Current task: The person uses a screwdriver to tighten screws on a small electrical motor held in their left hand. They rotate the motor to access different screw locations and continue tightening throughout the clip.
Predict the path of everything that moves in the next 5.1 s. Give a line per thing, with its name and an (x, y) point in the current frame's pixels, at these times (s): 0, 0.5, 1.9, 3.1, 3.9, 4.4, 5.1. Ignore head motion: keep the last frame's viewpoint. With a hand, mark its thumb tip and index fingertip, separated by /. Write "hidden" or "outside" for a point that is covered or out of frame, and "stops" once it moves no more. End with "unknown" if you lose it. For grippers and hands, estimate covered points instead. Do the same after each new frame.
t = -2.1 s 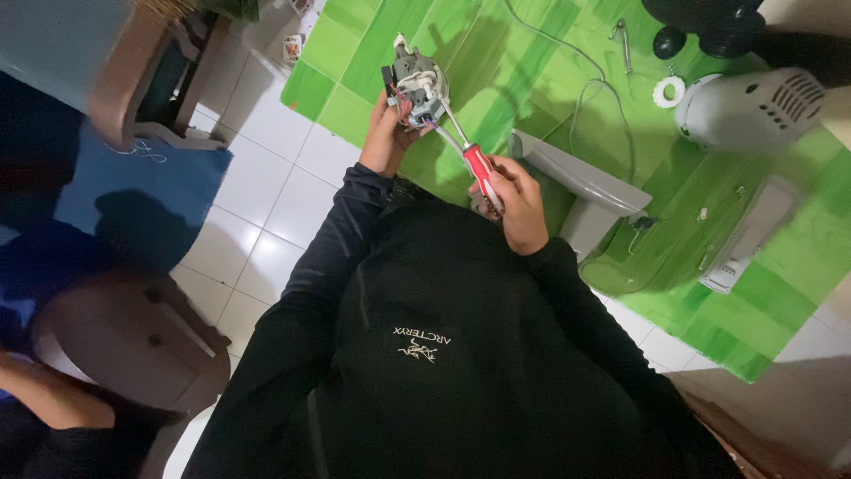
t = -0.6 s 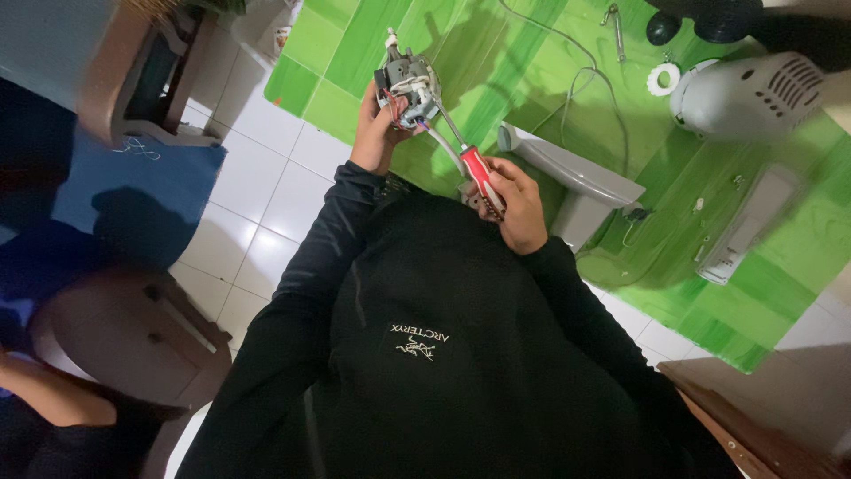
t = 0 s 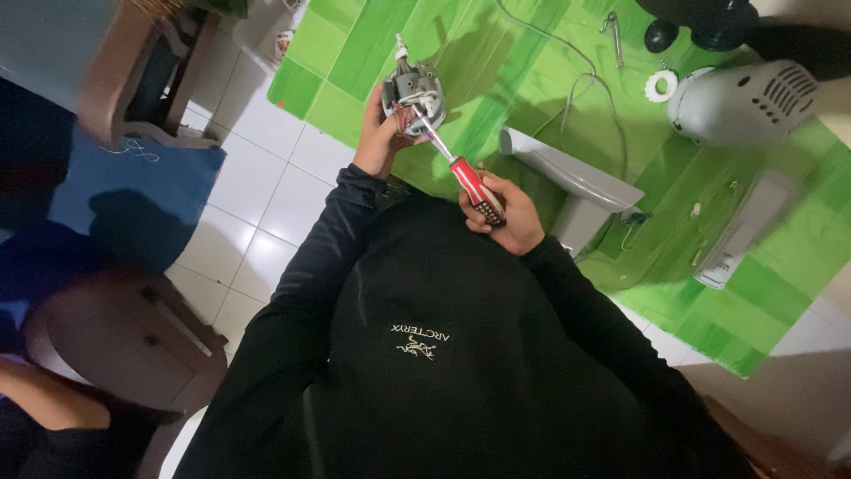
red-handled screwdriver: (464, 174) (481, 174) (479, 169) (477, 166) (475, 167) (483, 162) (470, 176)
right hand: (492, 176)/(468, 178) (504, 182)/(485, 172) (504, 173)/(479, 171) (482, 174)/(477, 163) (480, 177)/(479, 159) (475, 174)/(497, 143) (491, 175)/(466, 174)

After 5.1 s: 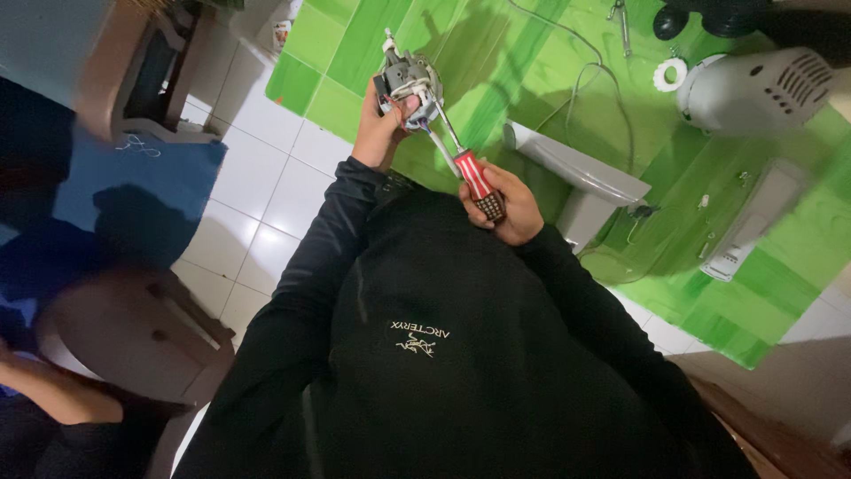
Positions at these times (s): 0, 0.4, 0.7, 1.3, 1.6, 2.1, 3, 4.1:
small grey electric motor: (408, 87) (410, 89) (410, 87) (410, 89) (409, 85) (413, 91) (421, 113) (414, 105)
red-handled screwdriver: (469, 169) (472, 166) (474, 160) (476, 162) (478, 157) (482, 163) (496, 179) (487, 172)
left hand: (413, 99)/(400, 73) (415, 99)/(403, 74) (420, 97)/(404, 72) (420, 100)/(404, 75) (418, 98)/(401, 74) (423, 103)/(402, 75) (440, 148)/(400, 86) (421, 126)/(399, 83)
right hand: (491, 168)/(466, 167) (485, 169)/(468, 152) (476, 174)/(482, 144) (477, 169)/(481, 147) (474, 170)/(485, 141) (489, 171)/(482, 159) (488, 188)/(497, 163) (488, 183)/(491, 163)

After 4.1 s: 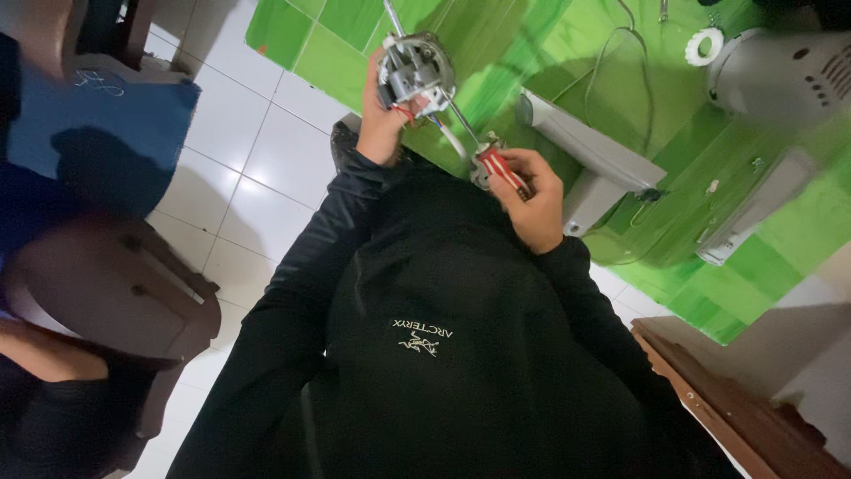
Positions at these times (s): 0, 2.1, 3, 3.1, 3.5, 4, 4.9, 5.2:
small grey electric motor: (416, 75) (423, 98) stops
red-handled screwdriver: (495, 164) (560, 146) (514, 152) (513, 151) (517, 149) (528, 145) (509, 150) (506, 140)
left hand: (424, 102)/(400, 44) (431, 141)/(410, 49) (443, 140)/(415, 52) stops
right hand: (495, 177)/(500, 153) (559, 165)/(603, 123) (491, 166)/(553, 139) (491, 166)/(554, 141) (497, 161)/(558, 137) (506, 150)/(555, 154) (473, 169)/(549, 148) (475, 159)/(530, 129)

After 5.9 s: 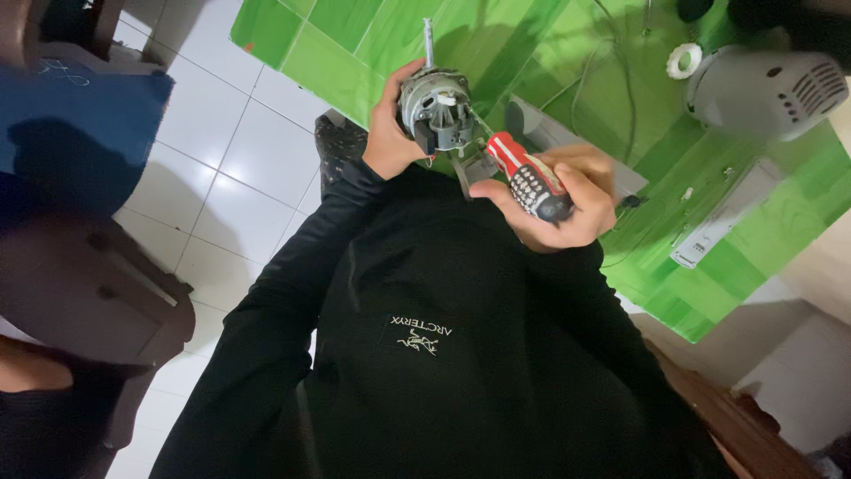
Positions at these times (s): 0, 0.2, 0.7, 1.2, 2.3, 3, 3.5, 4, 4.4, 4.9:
red-handled screwdriver: (517, 165) (516, 156) (519, 139) (516, 147) (518, 155) (523, 167) (512, 168) (497, 171) (515, 172) (505, 171)
right hand: (469, 187)/(561, 165) (481, 173)/(553, 153) (497, 163)/(547, 128) (493, 177)/(555, 152) (504, 200)/(552, 164) (517, 224)/(559, 179) (480, 198)/(538, 175) (478, 208)/(506, 185) (487, 210)/(542, 182) (508, 214)/(523, 192)

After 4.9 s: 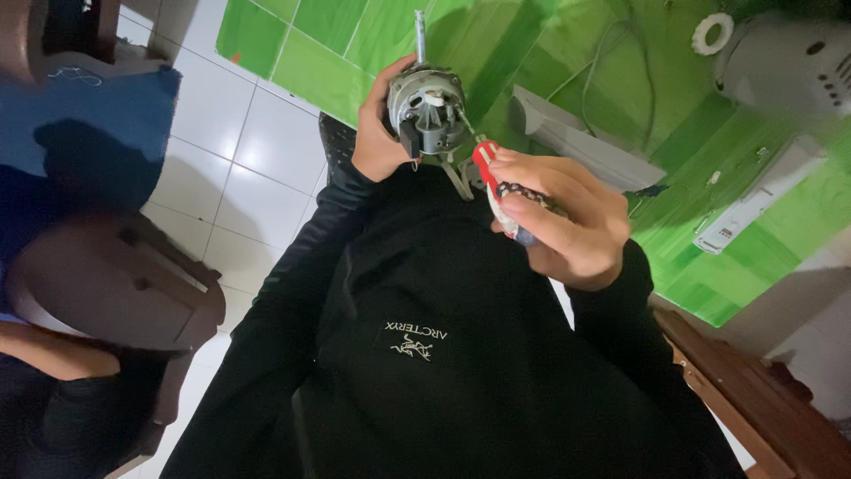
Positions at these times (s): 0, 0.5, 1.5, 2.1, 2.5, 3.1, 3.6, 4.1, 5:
small grey electric motor: (425, 108) (424, 104) (426, 95) (423, 85) (426, 82) (427, 82) (429, 79) (427, 82) (425, 84)
red-handled screwdriver: (495, 174) (519, 160) (526, 155) (522, 148) (522, 155) (524, 137) (530, 137) (579, 139) (546, 71)
left hand: (440, 153)/(415, 56) (438, 144)/(411, 53) (442, 136)/(413, 43) (435, 133)/(409, 37) (437, 128)/(412, 35) stops
right hand: (501, 218)/(512, 199) (523, 210)/(570, 185) (514, 208)/(591, 185) (509, 194)/(588, 179) (500, 189)/(579, 180) (523, 169)/(594, 156) (529, 175)/(600, 171) (598, 163)/(688, 149) (465, 93)/(464, 79)

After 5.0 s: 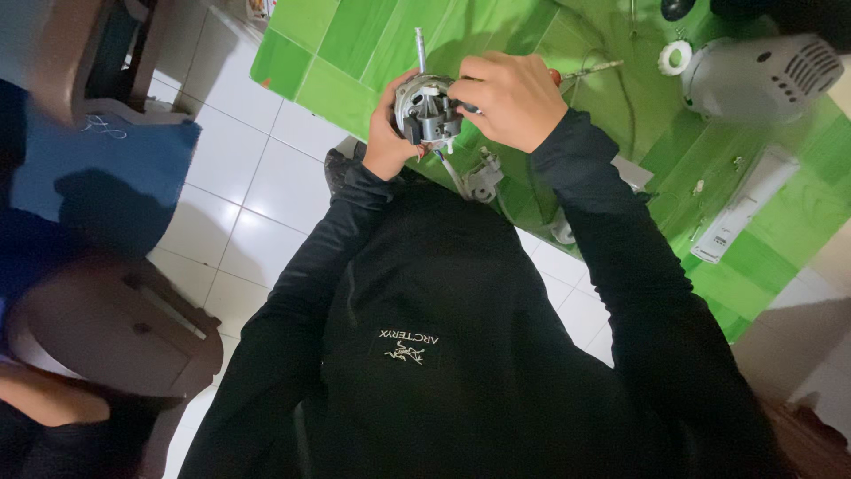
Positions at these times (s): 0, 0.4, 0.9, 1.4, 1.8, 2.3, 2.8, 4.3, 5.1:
red-handled screwdriver: (529, 87) (524, 87) (523, 93) (523, 97) (528, 88) (535, 110) (532, 114) (512, 103) (526, 103)
right hand: (462, 110)/(460, 97) (462, 109)/(467, 101) (461, 106)/(467, 100) (462, 110)/(468, 101) (494, 101)/(485, 72) (510, 127)/(582, 80) (497, 141)/(580, 86) (506, 143)/(566, 102) (510, 121)/(583, 79)

